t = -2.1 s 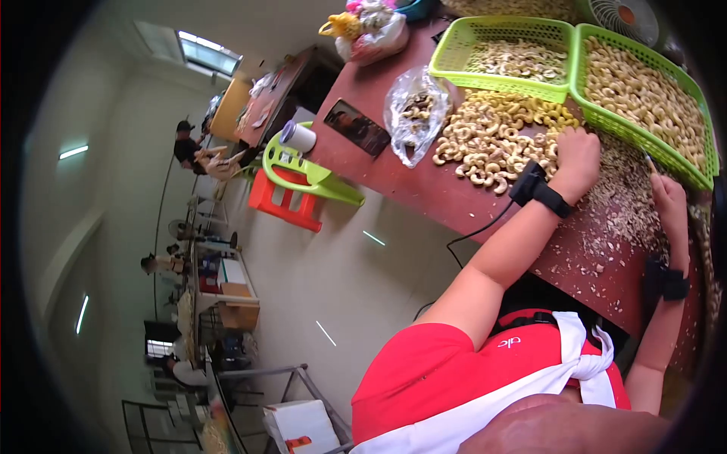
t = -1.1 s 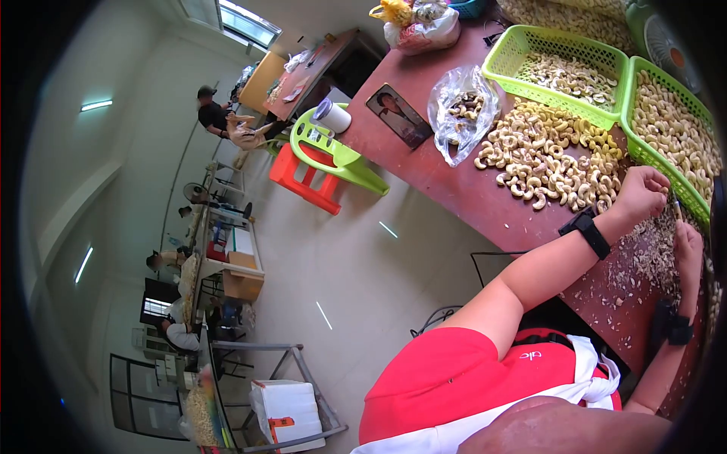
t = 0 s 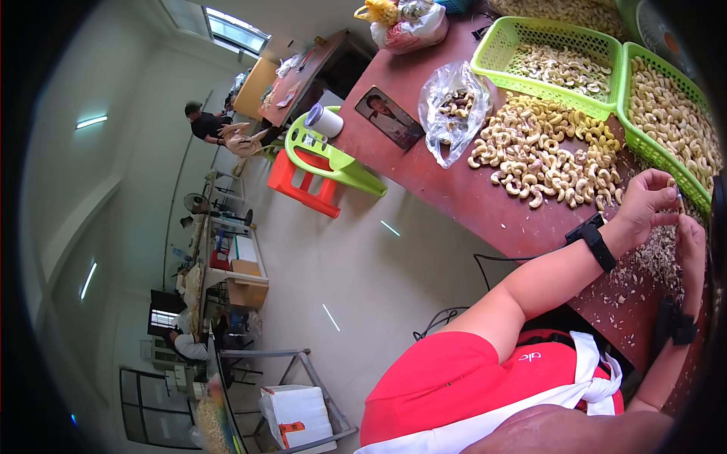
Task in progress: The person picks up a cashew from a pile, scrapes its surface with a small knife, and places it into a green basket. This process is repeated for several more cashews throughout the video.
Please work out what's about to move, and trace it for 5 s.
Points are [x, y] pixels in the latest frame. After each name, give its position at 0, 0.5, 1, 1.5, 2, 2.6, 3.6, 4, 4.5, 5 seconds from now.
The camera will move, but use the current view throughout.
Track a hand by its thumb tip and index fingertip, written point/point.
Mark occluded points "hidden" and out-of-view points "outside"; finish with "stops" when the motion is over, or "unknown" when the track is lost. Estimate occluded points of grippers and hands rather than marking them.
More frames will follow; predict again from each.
pale cashew nut: [676, 190] [672, 184] [669, 179] [666, 176] [666, 176] [667, 182] [665, 187] stops
left hand: [673, 190]/[668, 181] [670, 187]/[667, 178] [668, 188]/[668, 177] [665, 183]/[666, 172] [663, 182]/[665, 170] [665, 185]/[666, 174] [665, 195]/[666, 175] [666, 198]/[666, 179] [663, 201]/[661, 180] [665, 206]/[665, 183]
right hand: [683, 215]/[681, 237] [678, 214]/[672, 229] [678, 217]/[673, 242] [676, 217]/[672, 241] [677, 216]/[672, 242] [678, 215]/[671, 237] [686, 214]/[684, 236] [687, 214]/[685, 235] [688, 209]/[683, 222] [688, 217]/[684, 229]

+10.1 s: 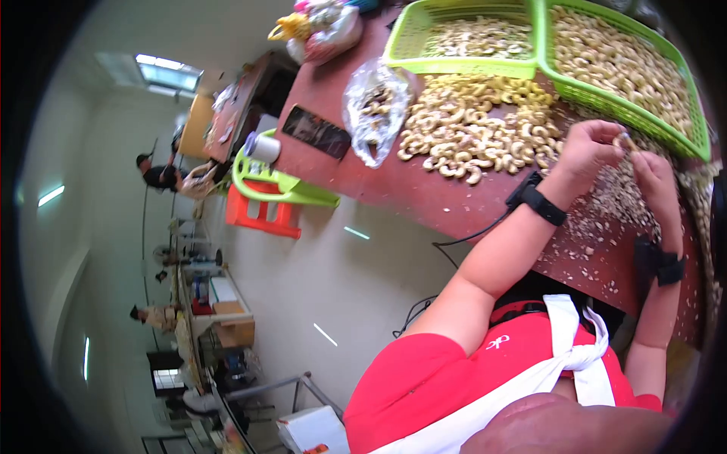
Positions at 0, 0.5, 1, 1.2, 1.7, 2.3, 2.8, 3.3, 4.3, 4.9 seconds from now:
right hand: [634, 153]/[639, 176] [635, 157]/[638, 182] [633, 152]/[638, 173] [637, 152]/[642, 174] [635, 154]/[641, 179] [634, 160]/[640, 190] stops

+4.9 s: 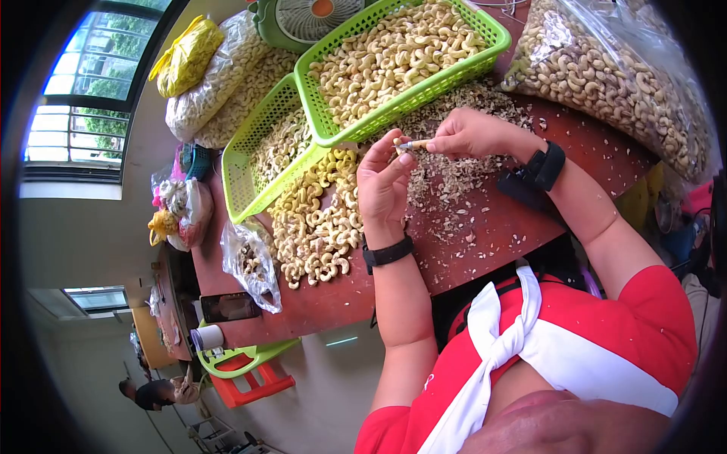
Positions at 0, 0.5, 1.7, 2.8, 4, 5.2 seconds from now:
small wooden-handled knife: [417, 144] [418, 145] [417, 136] [415, 136] [414, 138] [424, 119]
left hand: [407, 158]/[394, 131] [400, 153]/[402, 137] [398, 149]/[388, 139] [399, 146]/[387, 137] [405, 145]/[388, 137] [386, 147]/[381, 144]
right hand: [428, 148]/[453, 161] [431, 147]/[456, 157] [426, 140]/[452, 155] [425, 141]/[447, 153] [426, 144]/[448, 151] [431, 121]/[454, 131]

